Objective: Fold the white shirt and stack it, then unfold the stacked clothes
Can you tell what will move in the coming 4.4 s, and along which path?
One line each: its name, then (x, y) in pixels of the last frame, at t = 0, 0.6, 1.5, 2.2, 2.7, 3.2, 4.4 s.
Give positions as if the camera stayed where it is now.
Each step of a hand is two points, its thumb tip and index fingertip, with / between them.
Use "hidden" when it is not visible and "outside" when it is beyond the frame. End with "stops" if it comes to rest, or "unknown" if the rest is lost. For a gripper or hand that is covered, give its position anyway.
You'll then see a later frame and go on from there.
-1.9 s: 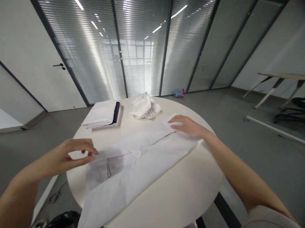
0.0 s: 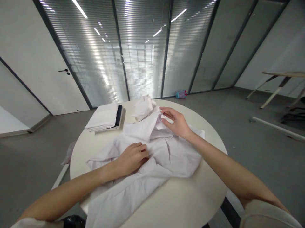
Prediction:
white shirt: (149, 161) (150, 171) (149, 170) (134, 126) (162, 100) (147, 99) (142, 109)
left hand: (148, 156)/(147, 160) (150, 151)/(151, 146) (145, 148)/(152, 143) (140, 130)/(137, 120) (121, 119)/(124, 115) (121, 117)/(122, 117) (98, 120)/(90, 116)
right hand: (162, 119)/(161, 113) (152, 151)/(146, 145) (161, 155)/(149, 140) (149, 132)/(149, 116) (169, 96)/(170, 85) (144, 104)/(142, 96) (134, 118)/(134, 120)

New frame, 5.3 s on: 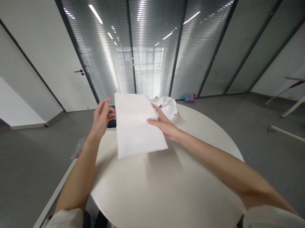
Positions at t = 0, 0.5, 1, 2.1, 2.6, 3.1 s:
white shirt: (137, 125) (158, 155) (172, 146) (169, 158) (167, 158) (167, 153)
left hand: (108, 104)/(113, 100) (129, 115)/(127, 113) (139, 124)/(140, 122) (107, 172)/(118, 165) (148, 146)/(148, 148) (157, 148)/(156, 142)
right hand: (147, 122)/(150, 106) (155, 156)/(146, 155) (190, 123)/(188, 129) (249, 113)/(236, 117) (187, 136)/(182, 135) (173, 143)/(172, 140)

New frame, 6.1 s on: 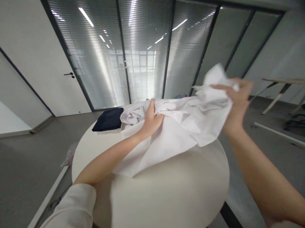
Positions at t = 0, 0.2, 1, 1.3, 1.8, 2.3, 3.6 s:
white shirt: (179, 127) (170, 129) (187, 60) (151, 111) stops
dark navy shirt: (109, 120) (109, 120) (109, 120) (109, 120) (110, 118) (110, 118) (109, 105)
left hand: (161, 111)/(161, 105) (180, 106)/(175, 102) (127, 126)/(129, 127) (126, 126)/(128, 127) (104, 121)/(97, 122) (117, 129)/(115, 120) (91, 110)/(83, 100)

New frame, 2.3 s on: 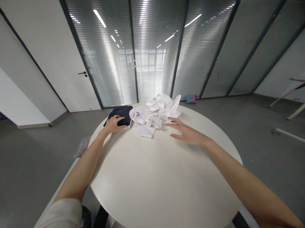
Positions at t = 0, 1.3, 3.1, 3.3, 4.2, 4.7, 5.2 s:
dark navy shirt: (120, 115) (121, 103) (186, 145) (188, 147) (165, 164) (160, 159) (159, 163)
left hand: (126, 126)/(124, 118) (105, 106)/(98, 97) (153, 151)/(153, 134) (157, 150)/(157, 140) (141, 159)/(147, 148) (127, 159)/(131, 151) (151, 153)/(154, 151)
right hand: (171, 136)/(164, 125) (175, 132)/(167, 120) (202, 125)/(199, 122) (208, 130)/(205, 125) (191, 146)/(188, 144) (233, 127)/(229, 126) (177, 154)/(170, 147)

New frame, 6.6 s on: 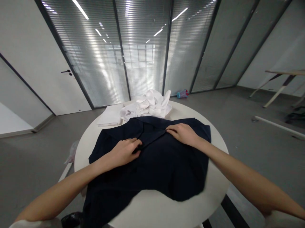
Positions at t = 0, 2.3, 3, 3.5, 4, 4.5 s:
dark navy shirt: (152, 158) hidden (148, 97) stops
white shirt: (110, 116) (110, 116) (110, 115) (101, 110) (133, 148) (147, 163)
left hand: (138, 151)/(140, 147) (128, 112)/(127, 105) (120, 124)/(115, 119) (96, 109)/(96, 112) unknown

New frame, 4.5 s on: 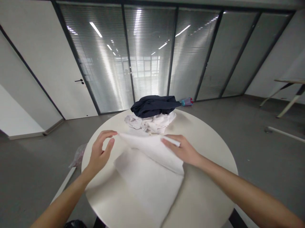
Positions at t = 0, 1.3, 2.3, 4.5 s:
white shirt: (150, 168) (158, 168) (156, 166) (157, 157)
left hand: (113, 140)/(118, 136) (91, 158)/(95, 157) (127, 124)/(129, 122) (84, 121)/(84, 125)
right hand: (161, 139)/(159, 144) (220, 139)/(217, 138) (179, 162)/(173, 152) (224, 119)/(220, 112)

